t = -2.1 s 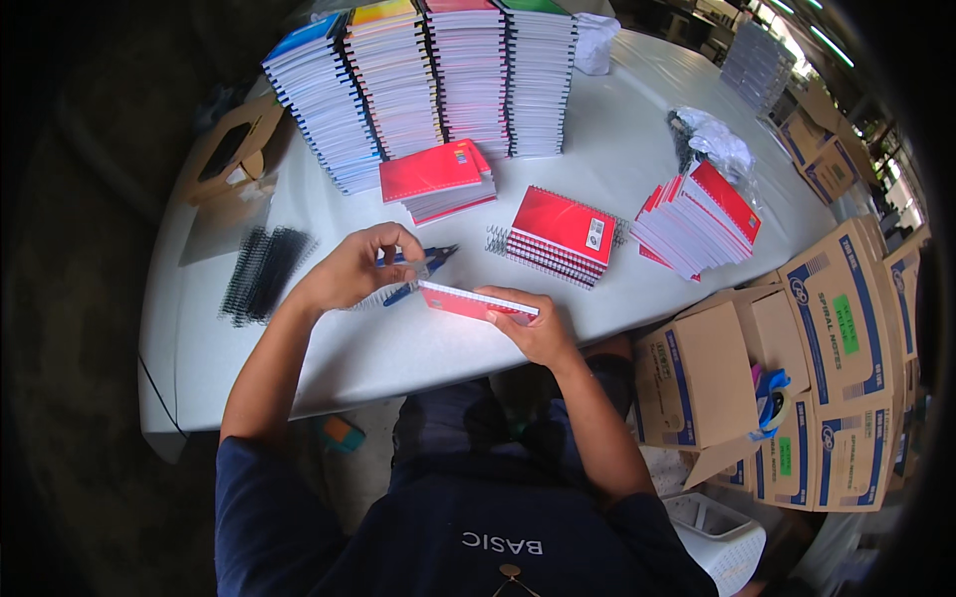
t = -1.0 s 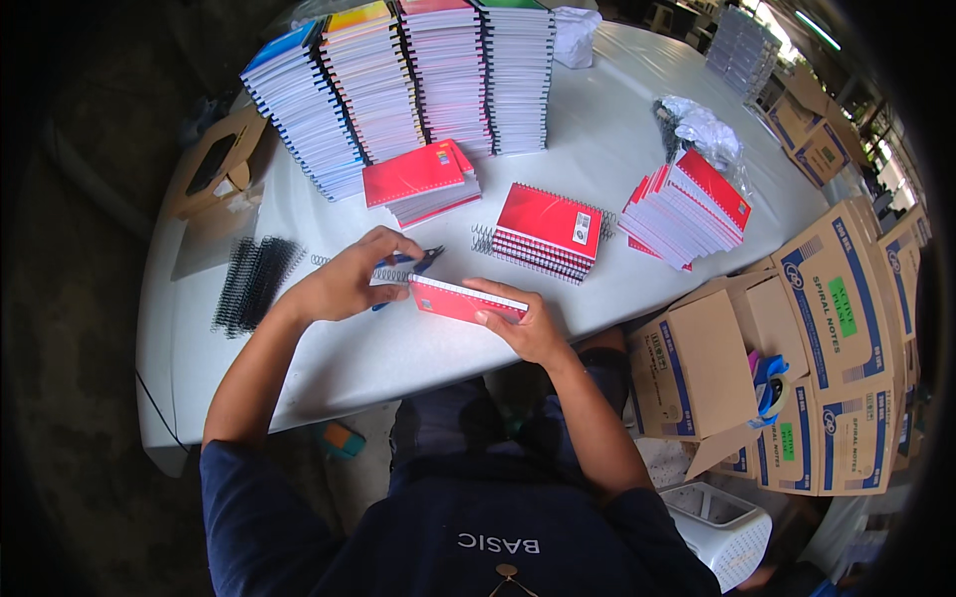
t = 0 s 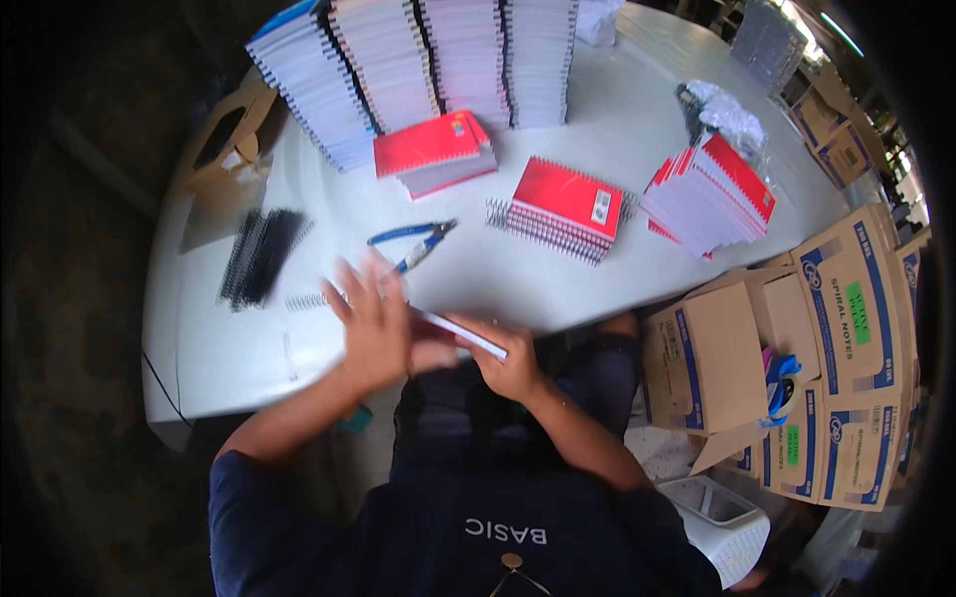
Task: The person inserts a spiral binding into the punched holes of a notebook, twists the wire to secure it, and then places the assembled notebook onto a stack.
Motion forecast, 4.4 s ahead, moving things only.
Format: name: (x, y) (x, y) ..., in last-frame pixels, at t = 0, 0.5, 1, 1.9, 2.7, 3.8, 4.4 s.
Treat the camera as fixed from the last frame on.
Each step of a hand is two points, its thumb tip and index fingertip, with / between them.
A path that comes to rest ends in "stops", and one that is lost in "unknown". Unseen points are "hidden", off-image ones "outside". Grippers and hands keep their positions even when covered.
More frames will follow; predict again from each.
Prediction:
red notebook: (456, 334) (479, 301) (480, 300) hidden (444, 325) (447, 290) (584, 197)
black spiral coil: (351, 301) (403, 278) (423, 268) hidden (434, 304) (448, 282) (590, 171)
left hand: (448, 358)/(390, 277) (413, 276)/(406, 283) (424, 280)/(430, 253) (432, 307)/(393, 258) (459, 384)/(435, 309) (495, 318)/(507, 304) (545, 220)/(543, 188)
right hand: (462, 337)/(454, 312) (497, 308)/(485, 288) (492, 312)/(482, 286) (444, 345)/(431, 324) (448, 346)/(437, 307) (470, 309)/(463, 295) (609, 243)/(632, 197)

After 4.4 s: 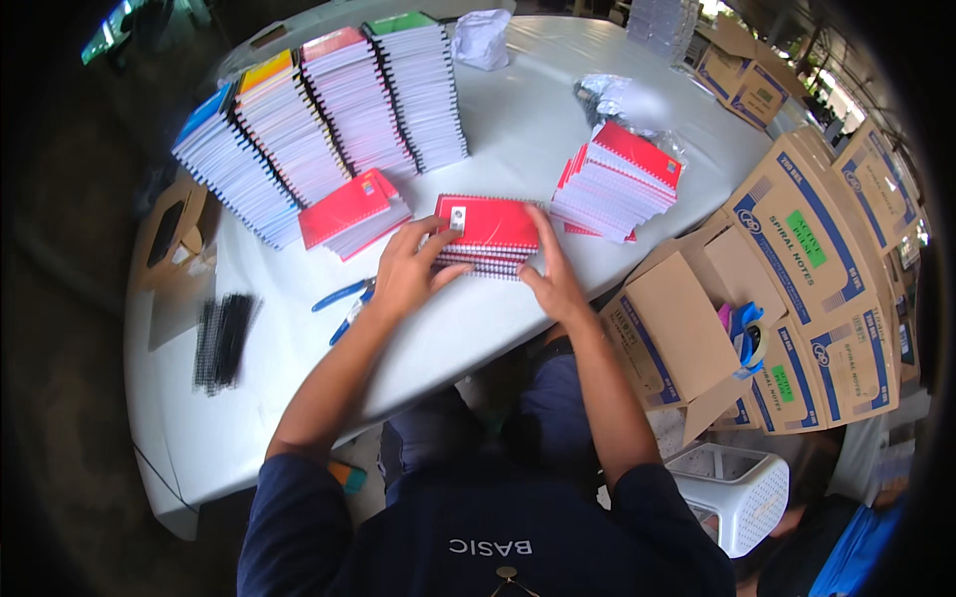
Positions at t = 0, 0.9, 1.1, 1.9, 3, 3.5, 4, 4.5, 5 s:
red notebook: (345, 207) (383, 245) (429, 294) (440, 316) (426, 318) (439, 311) (438, 308) (435, 313) (417, 344)
black spiral coil: hidden hidden hidden hidden (241, 318) (338, 319) (354, 320) (350, 310) (345, 321)
left hand: (460, 253)/(450, 224) (347, 247)/(368, 249) (359, 295)/(359, 260) (300, 315)/(288, 293) (251, 321)/(239, 321) (345, 301)/(352, 321) (358, 296)/(361, 327) (375, 315)/(371, 291) (416, 375)/(360, 301)
right hand: (526, 257)/(536, 208) (420, 321)/(418, 262) (438, 315)/(430, 282) (450, 322)/(435, 302) (442, 322)/(429, 303) (449, 317)/(437, 297) (448, 314)/(438, 296) (448, 317)/(437, 301) (435, 347)/(420, 326)

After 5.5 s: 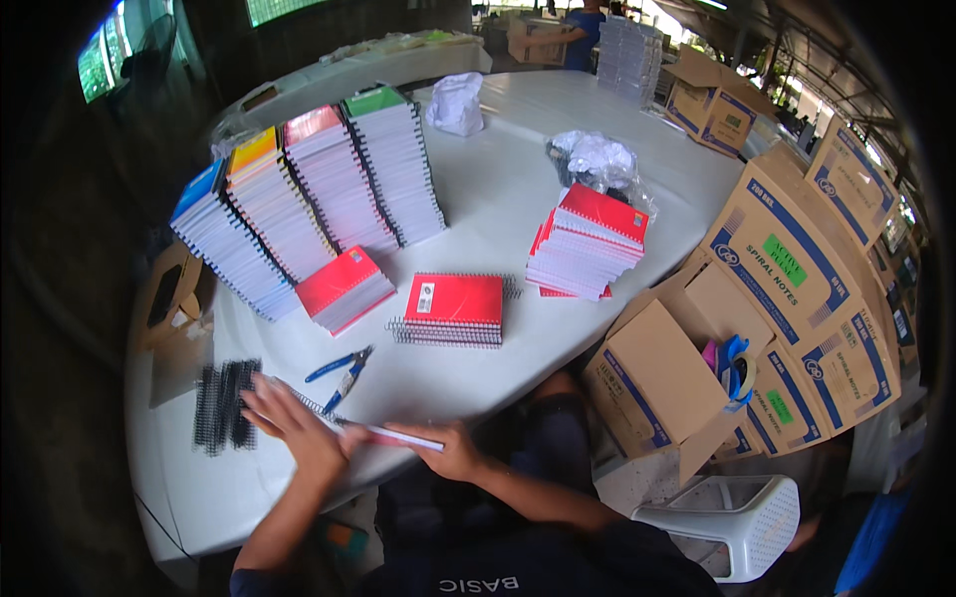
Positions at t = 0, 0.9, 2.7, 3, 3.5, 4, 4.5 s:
red notebook: (397, 437) (386, 429) (384, 418) (384, 415) (433, 329) (454, 296) (456, 296)
black spiral coil: (318, 410) (338, 411) (362, 415) (359, 410) (456, 303) (461, 274) (465, 272)
left hand: (381, 444)/(302, 401) (423, 487)/(376, 432) (417, 424)/(417, 404) (414, 420)/(415, 408) (406, 343)/(364, 309) (430, 307)/(416, 285) (377, 289)/(352, 260)
right hand: (404, 443)/(389, 426) (403, 437)/(392, 419) (396, 422)/(387, 411) (395, 419)/(386, 408) (475, 349)/(469, 322) (495, 311)/(503, 290) (503, 319)/(520, 294)

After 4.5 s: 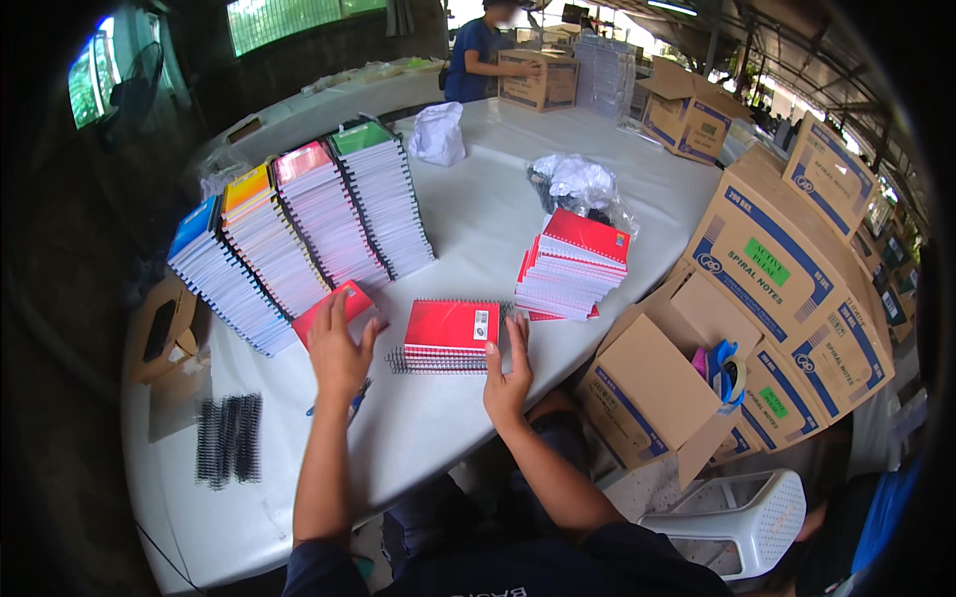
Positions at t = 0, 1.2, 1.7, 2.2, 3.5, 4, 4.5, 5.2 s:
red notebook: (330, 309) (390, 417) (391, 415) (393, 418) (403, 409) (399, 413) (401, 422) (387, 466)
black spiral coil: hidden hidden hidden (244, 415) (323, 421) (321, 433) (331, 416) (328, 456)
left hand: (371, 322)/(345, 295) (360, 430)/(354, 400) (258, 418)/(240, 415) (247, 406)/(240, 417) (333, 403)/(337, 421) (339, 401)/(344, 412) (356, 434)/(349, 416) (399, 514)/(344, 467)
right hand: (494, 344)/(509, 320) (410, 425)/(406, 414) (407, 416)/(392, 396) (408, 420)/(390, 402) (416, 411)/(402, 393) (414, 416)/(403, 400) (411, 424)/(394, 407) (405, 471)/(378, 455)

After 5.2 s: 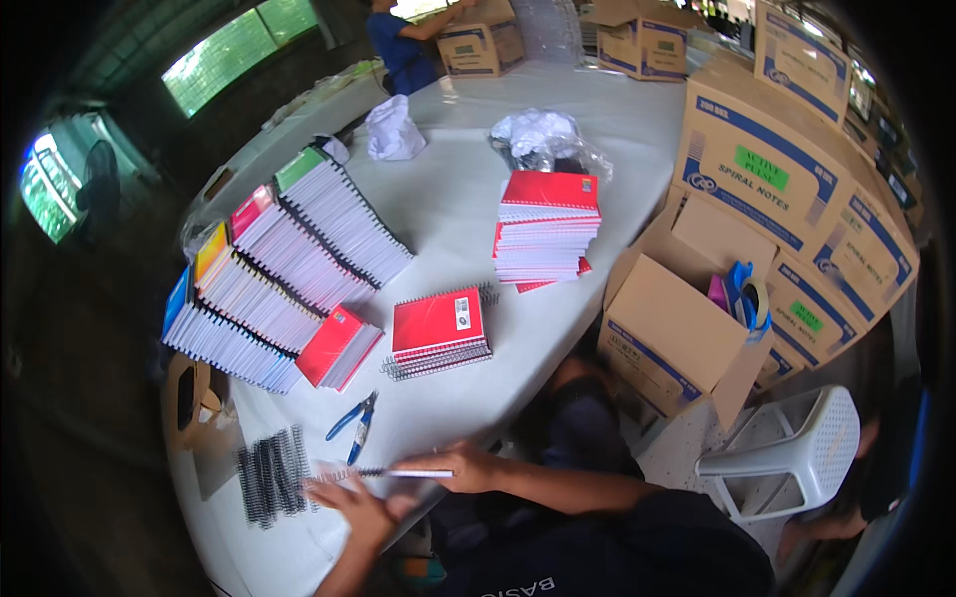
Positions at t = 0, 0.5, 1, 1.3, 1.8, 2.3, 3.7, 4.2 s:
red notebook: (408, 473) (400, 470) (411, 475) (404, 456) (405, 450) (421, 430) (436, 318) (436, 318)
red notebook: (329, 345) (329, 345) (329, 345) (329, 345) (329, 345) (329, 345) (321, 372) (408, 426)
black spiral coil: (351, 475) (370, 469) (364, 477) (386, 451) (387, 449) (417, 404) (438, 292) (438, 292)
left hand: (436, 514)/(369, 482) (459, 534)/(399, 481) (413, 472)/(335, 428) (442, 460)/(421, 430) (436, 451)/(429, 435) (415, 436)/(400, 409) (310, 398)/(323, 384) (386, 439)/(382, 421)
right hand: (429, 473)/(396, 465) (423, 478)/(393, 464) (420, 479)/(395, 466) (421, 459)/(405, 445) (422, 458)/(418, 450) (441, 414)/(435, 387) (418, 423)/(401, 380) (434, 425)/(428, 414)

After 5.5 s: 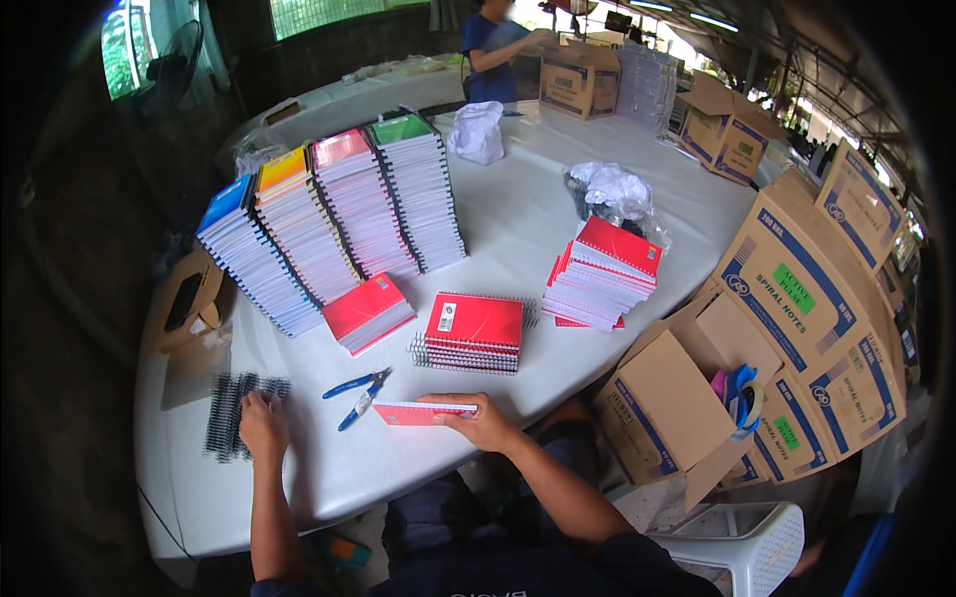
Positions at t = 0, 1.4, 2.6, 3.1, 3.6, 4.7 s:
red notebook: (424, 413) (430, 405) (434, 419) (429, 448) (423, 456) (414, 425)
black spiral coil: (269, 396) (351, 407) (358, 400) (342, 418) (357, 432) (393, 415)
left hand: (273, 401)/(262, 399) (366, 390)/(369, 412) (405, 405)/(368, 348) (425, 490)/(369, 439) (438, 485)/(379, 424) (436, 444)/(431, 405)
right hand: (437, 419)/(421, 400) (443, 407)/(432, 390) (443, 423)/(428, 407) (433, 448)/(417, 433) (421, 456)/(408, 441) (422, 432)/(411, 420)

